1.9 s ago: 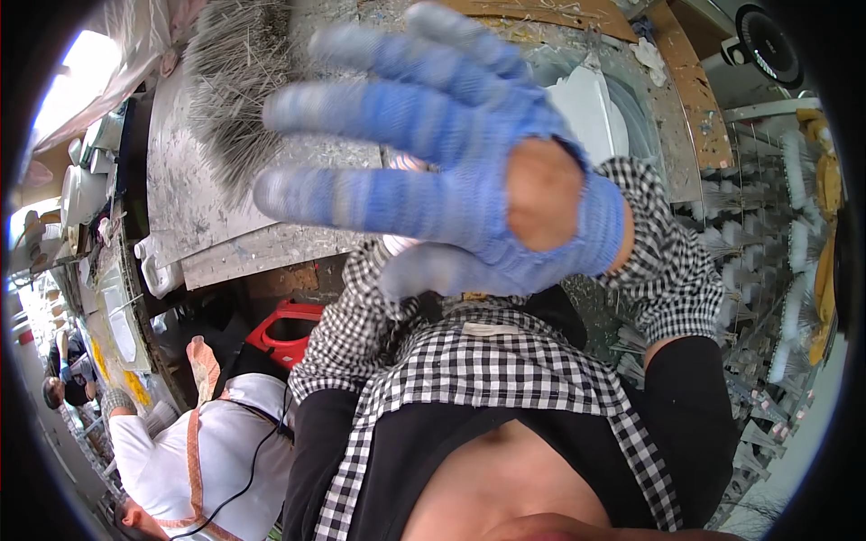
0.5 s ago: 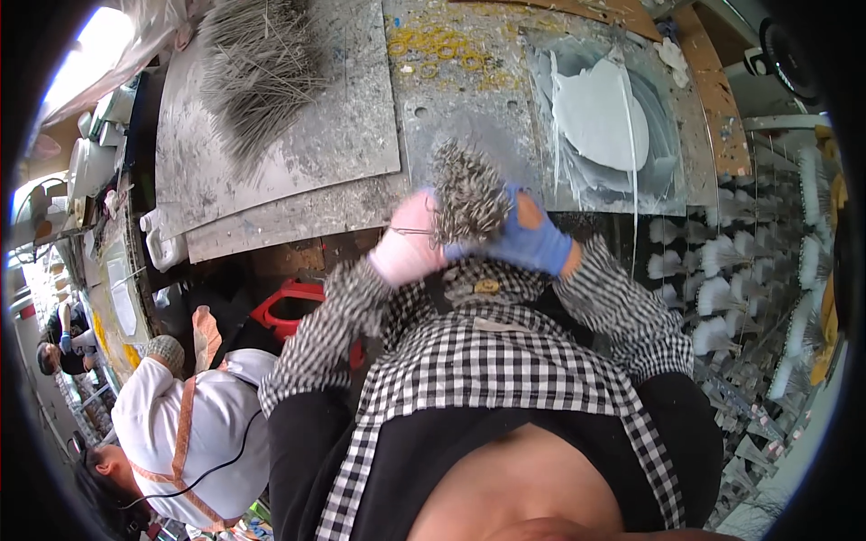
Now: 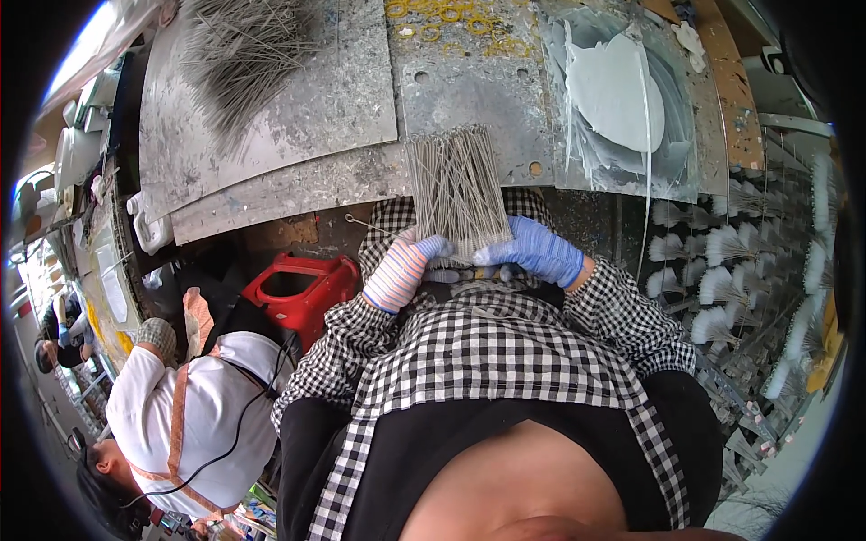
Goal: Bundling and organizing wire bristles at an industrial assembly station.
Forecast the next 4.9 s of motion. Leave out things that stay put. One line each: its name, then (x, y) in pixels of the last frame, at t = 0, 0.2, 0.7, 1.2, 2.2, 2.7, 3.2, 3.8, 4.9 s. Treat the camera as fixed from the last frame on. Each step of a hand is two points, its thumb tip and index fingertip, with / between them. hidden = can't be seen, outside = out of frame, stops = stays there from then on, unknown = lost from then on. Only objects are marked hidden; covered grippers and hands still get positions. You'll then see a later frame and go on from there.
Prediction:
bundle of gray wire bristles: (457, 193) (463, 191) (476, 187) (540, 146) (471, 185) (471, 195) (473, 189) (507, 192) hidden
left hand: (451, 240)/(454, 230) (471, 248)/(463, 222) (447, 252)/(453, 246) (408, 235)/(406, 233) (504, 263)/(486, 224) (503, 282)/(470, 218) (478, 295)/(456, 238) (535, 204)/(545, 123) (529, 142)/(505, 83)
right hand: (474, 259)/(467, 242) (467, 252)/(456, 237) (500, 246)/(487, 224) (515, 227)/(515, 203) (458, 258)/(452, 214) (468, 262)/(456, 238) (474, 263)/(469, 238) (496, 161)/(469, 105) (400, 221)/(345, 141)

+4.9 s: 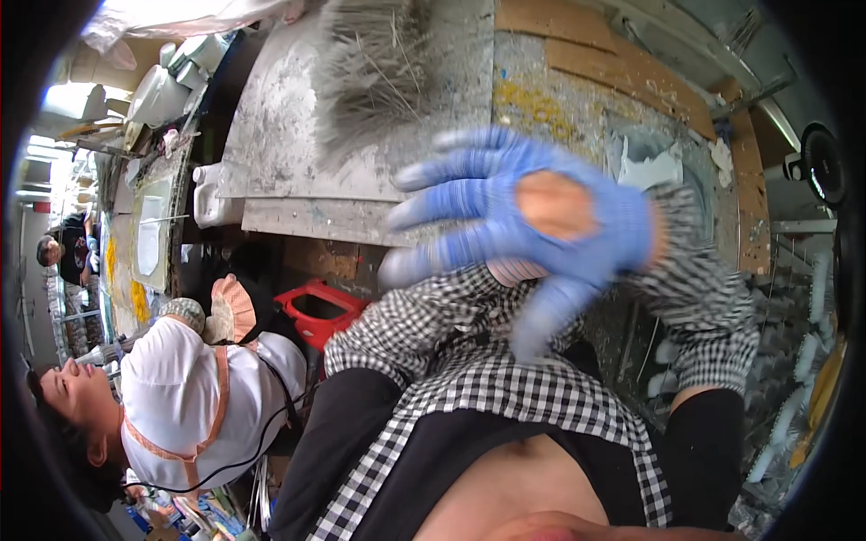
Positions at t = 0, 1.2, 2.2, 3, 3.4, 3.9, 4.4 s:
bundle of gray wire bristles: hidden (528, 210) (561, 275) (544, 251) (545, 266) (538, 255) (531, 268)
left hand: (586, 234)/(578, 185) (558, 219)/(565, 210) (461, 282)/(460, 265) (556, 300)/(560, 282) (549, 323)/(557, 288) (549, 296)/(554, 284) (540, 313)/(541, 269)
right hand: (485, 270)/(453, 197) (517, 239)/(546, 185) (527, 317)/(538, 295) (524, 321)/(514, 307) (526, 320)/(522, 290) (527, 315)/(510, 311) (517, 333)/(508, 318)

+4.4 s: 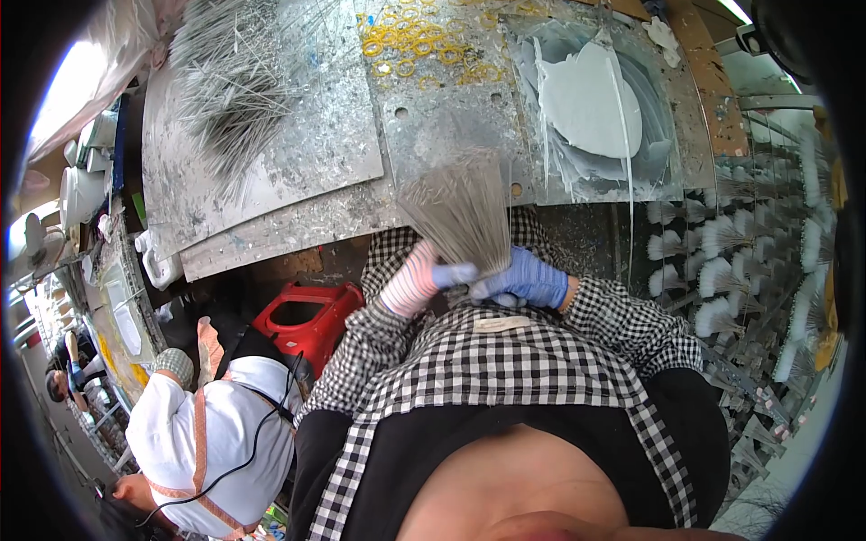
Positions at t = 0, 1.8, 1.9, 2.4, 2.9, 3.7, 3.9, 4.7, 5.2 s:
bundle of gray wire bristles: (464, 216) (429, 142) (456, 127) (494, 163) (480, 107) hidden hidden hidden hidden
left hand: (480, 269)/(478, 213) (487, 124)/(447, 107) (516, 144)/(464, 95) (536, 145)/(528, 122) (524, 120)/(507, 95) (516, 149)/(507, 121) (534, 147)/(530, 113) (589, 125)/(596, 104) (625, 99)/(627, 88)
right hand: (472, 289)/(461, 273) (430, 194)/(419, 124) (443, 208)/(425, 153) (446, 159)/(449, 117) (431, 146)/(440, 109) (456, 159)/(464, 117) (448, 160)/(457, 112) (508, 130)/(514, 110) (561, 107)/(567, 91)

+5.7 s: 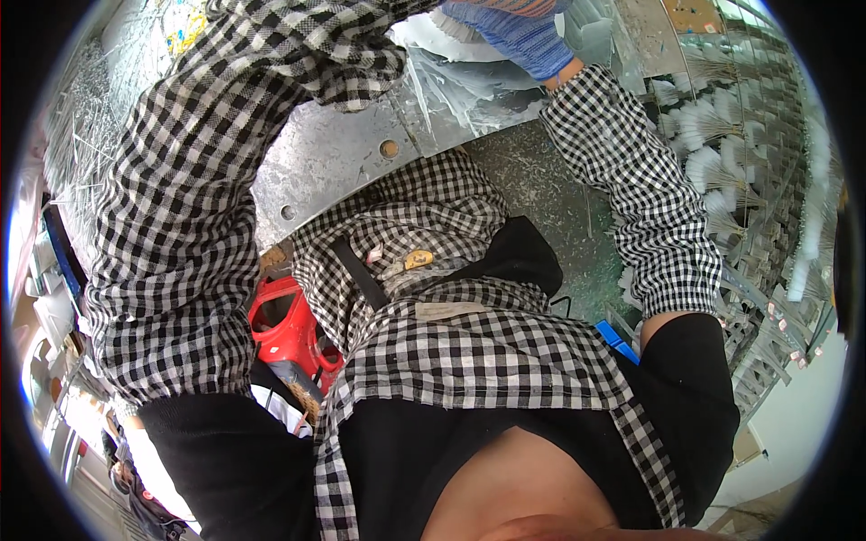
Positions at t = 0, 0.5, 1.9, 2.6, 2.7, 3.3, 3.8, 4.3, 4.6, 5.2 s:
bundle of gray wire bristles: hidden hidden hidden hidden hidden (549, 7) (328, 101) (166, 94) (148, 100) (320, 91)
yellow rubber band: hidden hidden hidden hidden hidden hidden hidden (223, 32) (182, 59) (238, 89)
left hand: outside outside outside outside outside (608, 15)/outside (315, 104)/(303, 83) (214, 92)/(198, 88) (197, 71)/(195, 71) (309, 102)/(288, 70)
right hand: (449, 20)/outside (448, 21)/outside (447, 24)/outside (446, 26)/outside (447, 25)/outside (459, 37)/outside (299, 44)/(286, 24) (223, 33)/(225, 26) (207, 34)/(193, 74) outside

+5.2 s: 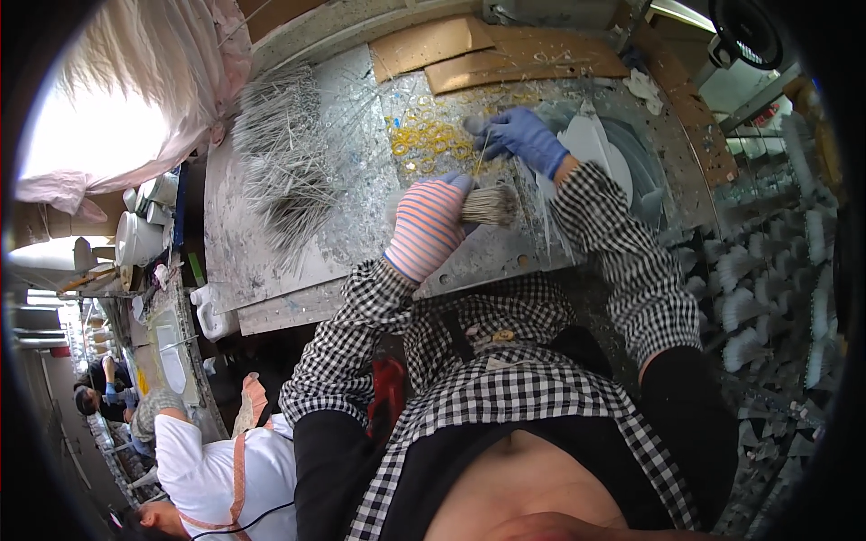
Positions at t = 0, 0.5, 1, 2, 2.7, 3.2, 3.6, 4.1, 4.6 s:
bundle of gray wire bristles: (480, 206) (480, 192) (447, 188) (462, 239) (447, 231) (469, 164) (500, 171) (538, 168) (597, 194)
yellow rubber band: (452, 184) (465, 208) hidden hidden (402, 228) (455, 121) hidden hidden hidden
left hand: (473, 210)/(466, 186) (498, 215)/(487, 194) (468, 202)/(463, 170) (454, 234)/(474, 231) (414, 219)/(448, 206) (493, 158)/(485, 142) (519, 144)/(514, 132) (570, 130)/(561, 114) (566, 172)/(591, 158)
right hand: (460, 128)/(469, 121) (462, 123)/(454, 136) (427, 201)/(413, 156) (542, 232)/(539, 218) (545, 232)/(542, 218) (526, 206)/(521, 190) (521, 197)/(523, 182) (557, 168)/(561, 149) (564, 173)/(566, 158)

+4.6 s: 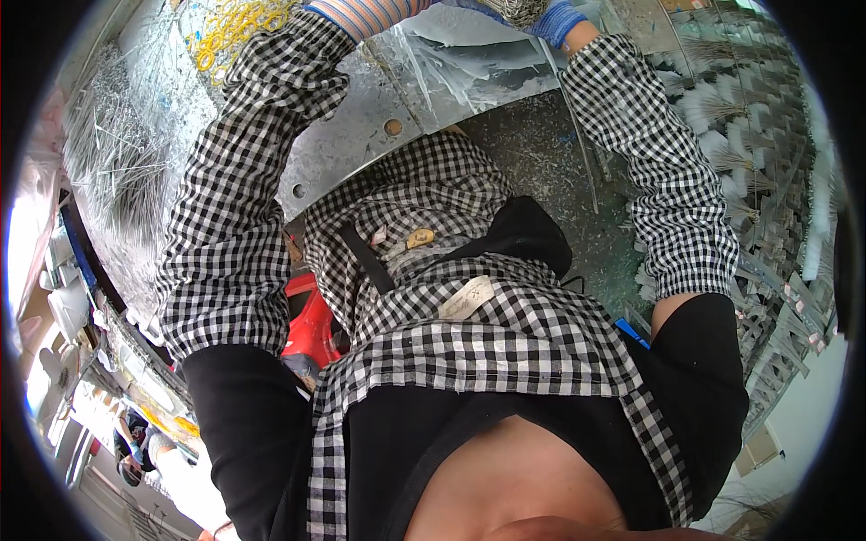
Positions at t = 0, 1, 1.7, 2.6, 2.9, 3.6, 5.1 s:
bundle of gray wire bristles: (514, 11) hidden hidden (502, 11) (491, 3) (275, 115) (250, 138)
yellow rubber band: hidden hidden hidden (505, 11) outside hidden (185, 145)
left hand: outside outside outside outside outside (228, 123)/(247, 87) (192, 150)/(220, 104)
right hand: outside outside outside (458, 1)/outside (457, 4)/outside (447, 140)/(449, 113) (419, 159)/(413, 134)

